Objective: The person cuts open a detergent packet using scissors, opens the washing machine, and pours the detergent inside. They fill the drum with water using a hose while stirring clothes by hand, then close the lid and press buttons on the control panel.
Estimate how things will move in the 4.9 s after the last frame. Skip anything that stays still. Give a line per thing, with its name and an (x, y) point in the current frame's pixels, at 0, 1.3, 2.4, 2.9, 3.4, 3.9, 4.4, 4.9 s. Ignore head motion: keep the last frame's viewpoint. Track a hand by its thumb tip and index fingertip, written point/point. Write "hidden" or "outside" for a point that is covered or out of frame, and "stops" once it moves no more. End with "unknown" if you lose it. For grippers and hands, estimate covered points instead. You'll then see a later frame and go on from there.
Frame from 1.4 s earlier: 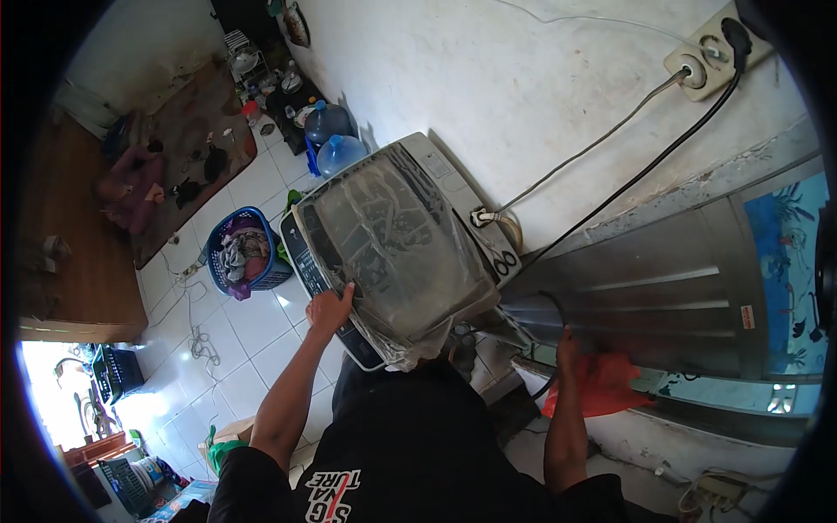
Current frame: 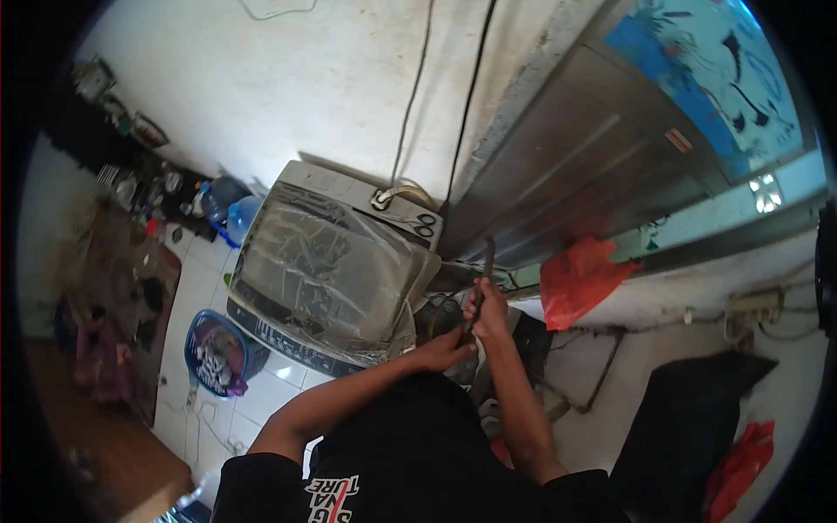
brownish rubber water hose: (477, 303) (494, 329) (419, 191) (429, 233) stops
left hand: (469, 340)/(464, 339) (305, 383)/(310, 378) (287, 428)/(283, 421) (286, 427)/(286, 421) (294, 378)/(291, 364) (253, 331)/(259, 318) (257, 343)/(260, 318) (250, 343)/(256, 322)
right hand: (487, 275)/(477, 279) (497, 340)/(492, 343) (421, 184)/(421, 177) (442, 188)/(444, 182) (446, 334)/(455, 318) (316, 390)/(329, 361) (311, 388)/(330, 361) (299, 386)/(311, 359)

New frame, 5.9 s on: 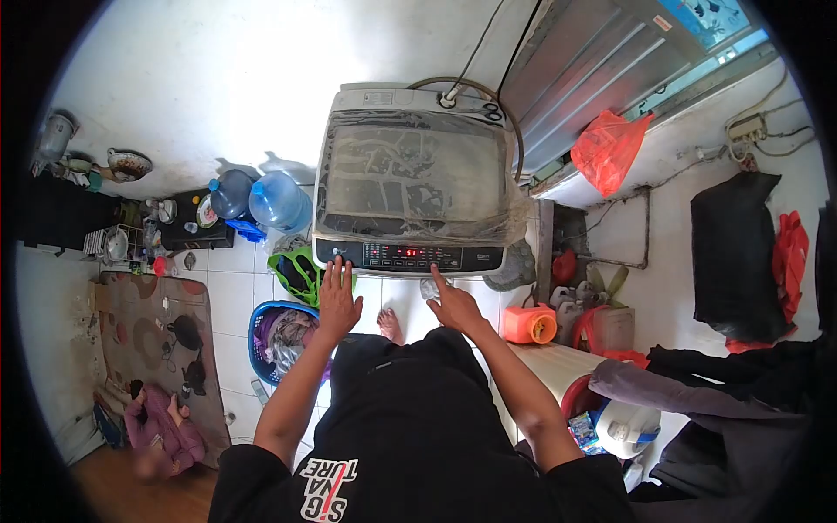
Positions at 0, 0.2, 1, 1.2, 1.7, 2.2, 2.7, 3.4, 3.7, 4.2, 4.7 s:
left hand: (359, 295)/(348, 259) (360, 294)/(347, 259) (366, 289)/(357, 257) (368, 287)/(358, 255) (373, 297)/(373, 261) (373, 296)/(376, 262) (371, 297)/(370, 261) stops
right hand: (431, 300)/(438, 261) (428, 300)/(432, 262) (423, 302)/(426, 261) (423, 303)/(427, 262) (420, 302)/(425, 262) (403, 300)/(403, 261) (392, 296)/(391, 257) (394, 299)/(393, 258) (407, 304)/(407, 265) (435, 303)/(444, 264) (447, 298)/(455, 258)

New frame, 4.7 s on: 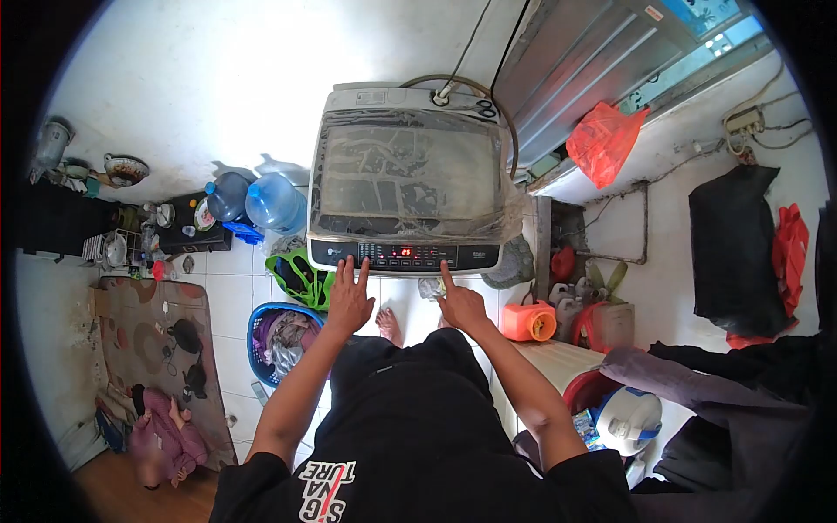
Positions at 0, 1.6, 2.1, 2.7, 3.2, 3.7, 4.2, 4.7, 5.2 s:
lime green tote bag: (299, 278) (299, 278) (299, 278) (299, 278) (309, 278) (321, 291) stops
blue laundry basket with clothes: (285, 344) (285, 344) (285, 344) (285, 344) (285, 344) (285, 344) (290, 349) (325, 370) (343, 363)
left hand: (372, 296)/(364, 256) (410, 231)/(400, 196) (339, 322)/(328, 318) (341, 294)/(333, 293) (340, 305)/(338, 303) (343, 314)/(336, 315) (315, 379)/(320, 383) (355, 398)/(356, 393) (381, 383)/(386, 379)
right hand: (443, 297)/(450, 257) (451, 228)/(450, 208) (449, 323)/(449, 312) (489, 324)/(491, 319) (486, 358)/(490, 354) (478, 349)/(479, 345) (483, 350)/(486, 345) (461, 384)/(463, 378) (479, 405)/(480, 401)

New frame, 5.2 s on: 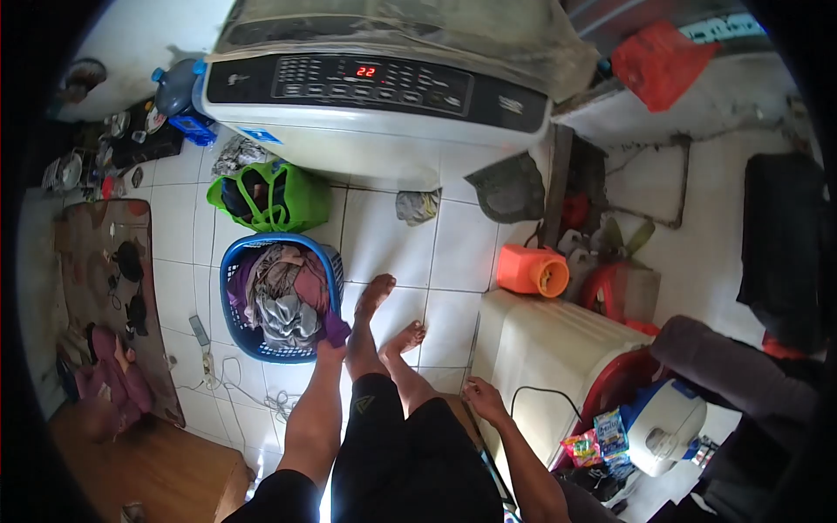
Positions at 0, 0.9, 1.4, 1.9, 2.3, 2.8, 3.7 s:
blue laundry basket with clothes: (281, 298) (376, 250) stops
dark green cloth bag: (445, 461) (445, 461) (445, 461) (445, 461) (445, 461) (443, 458) (322, 379)
left hand: (331, 329)/(339, 324) (407, 295)/(409, 306) (295, 231)/(312, 222) (220, 297)/(236, 264) (282, 257)/(285, 245) (242, 401)/(230, 368) (323, 413)/(329, 386)
right hand: (466, 384)/(466, 376) (468, 368)/(465, 365) (374, 270)/(377, 253) (320, 465)/(339, 434) (366, 487)/(367, 483) (442, 483)/(438, 476) (330, 449)/(325, 426)

